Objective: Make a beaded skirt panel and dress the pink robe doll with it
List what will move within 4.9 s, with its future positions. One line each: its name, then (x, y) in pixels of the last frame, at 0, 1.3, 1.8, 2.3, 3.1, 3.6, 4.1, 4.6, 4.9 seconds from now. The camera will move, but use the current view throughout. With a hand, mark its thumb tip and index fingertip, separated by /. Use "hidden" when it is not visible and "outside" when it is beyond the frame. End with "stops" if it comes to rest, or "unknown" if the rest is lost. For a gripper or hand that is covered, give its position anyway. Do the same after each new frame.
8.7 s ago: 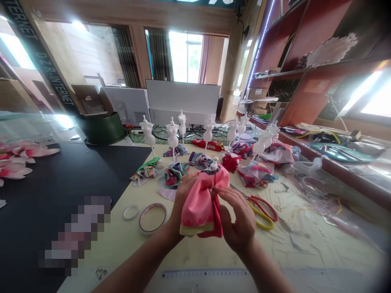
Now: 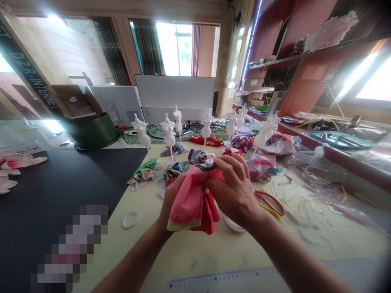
pink robe doll: (195, 195) (197, 200) (194, 199) (195, 197) (195, 200) (192, 200) (190, 194) (209, 191) (206, 190)
right hand: (210, 181)/(208, 186) (217, 181)/(219, 165) (212, 202)/(203, 195) (213, 200)/(205, 191) (217, 200)/(212, 188) (220, 216)/(212, 205) (202, 221)/(198, 196) (203, 206)/(204, 195) (210, 200)/(207, 197)

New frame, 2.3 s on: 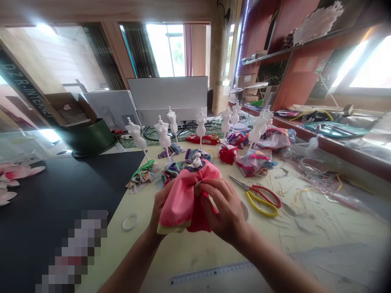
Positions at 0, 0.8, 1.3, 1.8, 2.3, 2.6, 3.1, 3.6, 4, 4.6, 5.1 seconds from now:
pink robe doll: (188, 195) (188, 197) (184, 198) (183, 193) (203, 188) (201, 187) (192, 192) (191, 194) (191, 196) (190, 196) (188, 202)
left hand: (188, 195)/(187, 185) (188, 196)/(186, 176) (168, 190)/(176, 182) (183, 193)/(181, 182) (190, 207)/(189, 197) (172, 186)/(168, 175) (190, 175)/(188, 157) (190, 174)/(182, 159) (191, 177)/(184, 161) (186, 183)/(181, 161) (184, 194)/(182, 173)
right hand: (207, 197)/(198, 188) (210, 196)/(204, 185) (214, 211)/(204, 201) (198, 218)/(192, 194) (198, 203)/(198, 192) (205, 197)/(203, 194) (208, 205)/(207, 188) (197, 208)/(200, 205) (190, 222)/(191, 219) (198, 216)/(197, 215) (222, 220)/(219, 217)

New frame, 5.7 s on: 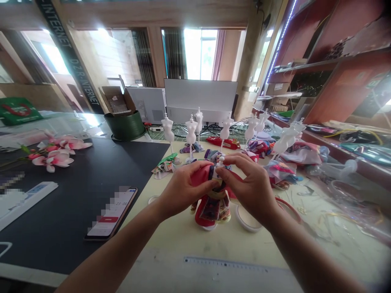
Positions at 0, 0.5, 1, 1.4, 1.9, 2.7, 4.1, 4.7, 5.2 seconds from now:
pink robe doll: (213, 194) (223, 170) (232, 163) (233, 163) (234, 163) stops
small white mannequin: (168, 129) (168, 129) (168, 129) (168, 129) (168, 129) (168, 129) (168, 129) (151, 124) (216, 170)
green and white doll garment: (166, 165) (166, 165) (166, 165) (166, 165) (166, 165) (166, 165) (170, 163) (177, 184) (220, 219)
left hand: (219, 182)/(215, 166) (186, 173)/(183, 162) (186, 186)/(187, 182) (188, 191)/(190, 190) (190, 192)/(191, 191) (176, 182)/(176, 181) (173, 156)/(170, 154) (184, 168)/(182, 170) (230, 212)/(227, 215)
right hand: (219, 169)/(219, 167) (232, 141)/(232, 142) (238, 135)/(238, 136) (239, 135)/(239, 137) (240, 138)/(240, 136) (259, 173)/(258, 162) (233, 227)/(229, 222) (233, 230)/(228, 225) (234, 220)/(233, 207)

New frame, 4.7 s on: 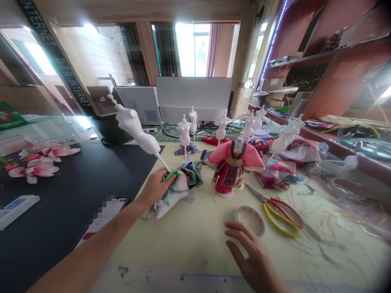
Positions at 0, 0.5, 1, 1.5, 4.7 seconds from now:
pink robe doll: (232, 166) (232, 166) (232, 166) (232, 166) (161, 137)
small white mannequin: (134, 129) (211, 179) (215, 199) (238, 193) (236, 193)
green and white doll garment: (170, 192) (217, 228) (210, 238) (205, 236) (205, 236)
left hand: (177, 174)/(175, 176) (228, 221)/(225, 224) (210, 240)/(210, 212) (188, 191)/(187, 188) (162, 120)/(159, 117)
right hand: (232, 242)/(226, 236) (233, 231)/(231, 217) (223, 217)/(220, 220) (227, 216)/(225, 220) (228, 202)/(226, 197)

